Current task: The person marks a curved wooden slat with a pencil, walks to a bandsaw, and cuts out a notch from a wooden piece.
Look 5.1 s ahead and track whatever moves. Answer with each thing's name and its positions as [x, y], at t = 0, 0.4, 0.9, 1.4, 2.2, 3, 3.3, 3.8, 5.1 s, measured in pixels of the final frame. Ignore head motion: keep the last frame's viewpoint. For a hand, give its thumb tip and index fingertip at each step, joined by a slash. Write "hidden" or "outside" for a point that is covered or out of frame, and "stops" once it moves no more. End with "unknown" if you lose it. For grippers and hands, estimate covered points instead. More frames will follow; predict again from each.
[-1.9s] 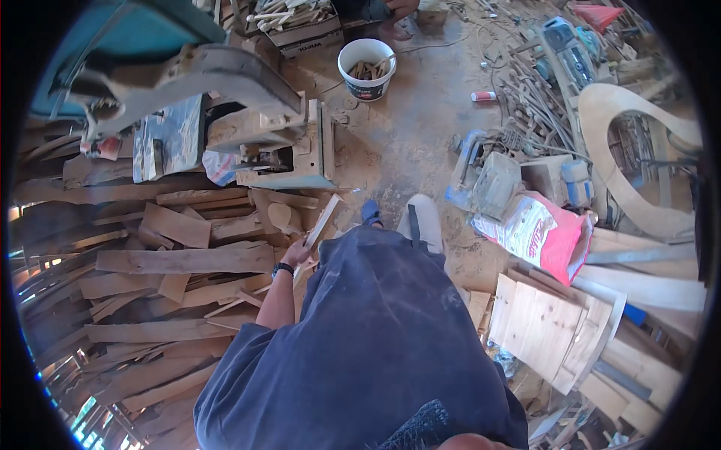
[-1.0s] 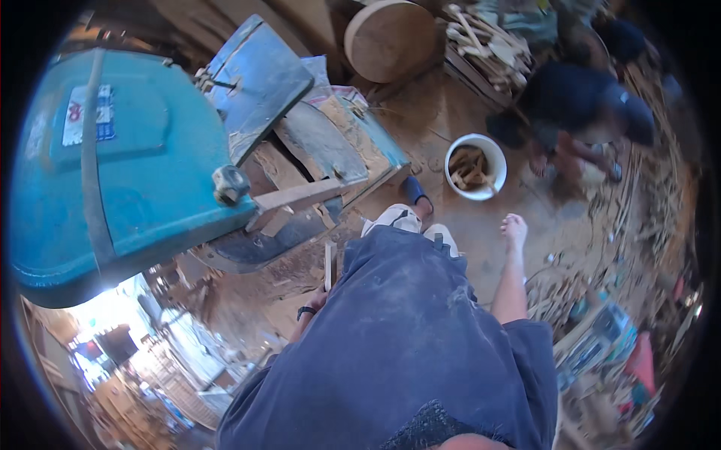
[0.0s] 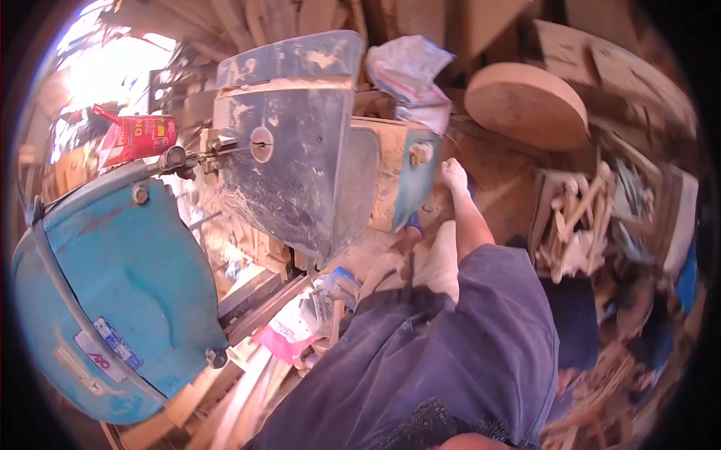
curved wooden slat: [336, 322] [350, 346] [365, 337] [365, 295] [335, 254] [404, 192] [404, 185] [394, 170] [385, 126]
left hand: [333, 352]/[330, 351] [364, 374]/[359, 374] [377, 360]/[363, 356] [367, 310]/[342, 303] [362, 269]/[352, 243] [357, 219]/[365, 201] [362, 212]/[374, 198] [342, 211]/[358, 216] [285, 159]/[278, 160]
right hand: [444, 164]/[447, 167] [429, 150]/[435, 148] [455, 156]/[454, 159] [523, 147]/[520, 145] [497, 240]/[471, 211] [567, 199]/[513, 155] [561, 182]/[516, 145] [535, 153]/[520, 124] [544, 129]/[523, 98]

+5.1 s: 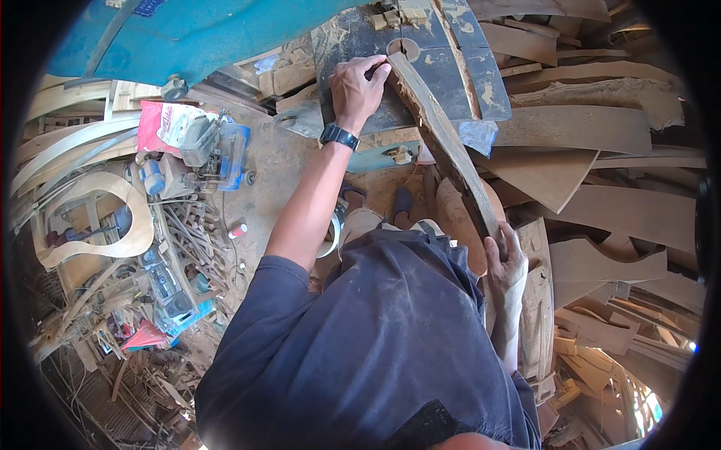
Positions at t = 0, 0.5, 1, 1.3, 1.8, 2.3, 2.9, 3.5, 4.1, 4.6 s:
right hand: [489, 240]/[500, 221] [495, 231]/[505, 216] [498, 227]/[509, 211] [496, 228]/[506, 211] [490, 232]/[500, 215] [489, 234]/[497, 216] [483, 234]/[492, 216] [475, 242]/[484, 219] [474, 240]/[484, 217] unknown

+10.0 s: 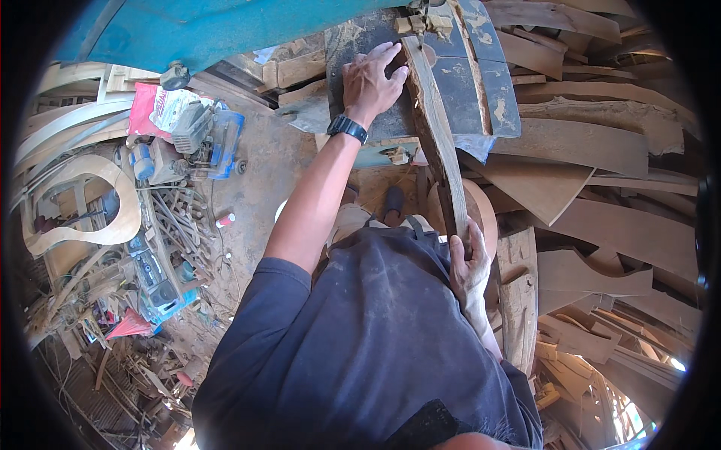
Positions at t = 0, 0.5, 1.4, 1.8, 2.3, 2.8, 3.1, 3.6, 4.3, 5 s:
right hand: [458, 239]/[470, 217] [457, 237]/[469, 216] [454, 234]/[468, 213] [454, 233]/[466, 213] [455, 230]/[468, 208] [455, 228]/[467, 207] stops

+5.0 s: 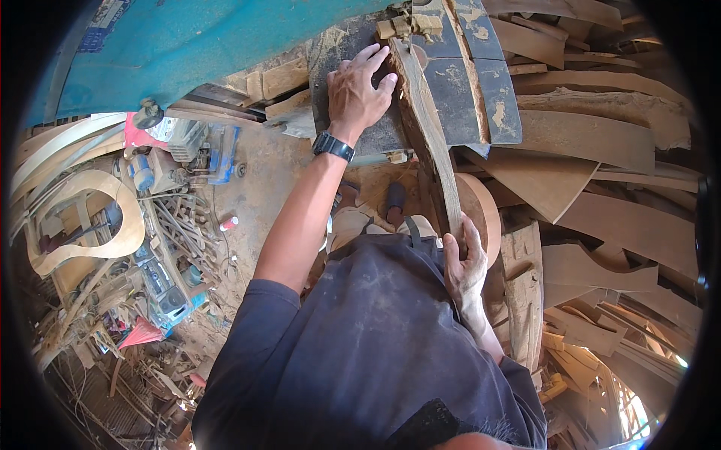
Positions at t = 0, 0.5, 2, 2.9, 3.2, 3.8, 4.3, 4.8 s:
right hand: [450, 237]/[463, 213] [450, 232]/[464, 209] [450, 226]/[462, 203] [449, 220]/[460, 197] [448, 219]/[460, 197] [445, 221]/[460, 196] stops

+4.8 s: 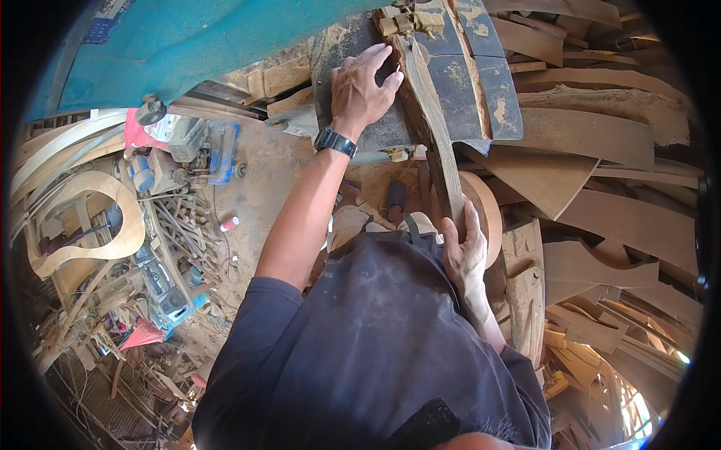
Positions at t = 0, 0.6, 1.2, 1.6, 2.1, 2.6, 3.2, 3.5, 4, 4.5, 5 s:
right hand: [450, 221]/[464, 196] [449, 217]/[464, 193] [450, 214]/[464, 188] [449, 211]/[464, 186] [451, 217]/[465, 191] [451, 215]/[465, 189] [451, 211]/[464, 186] [451, 210]/[464, 184] [450, 207]/[464, 182] stops

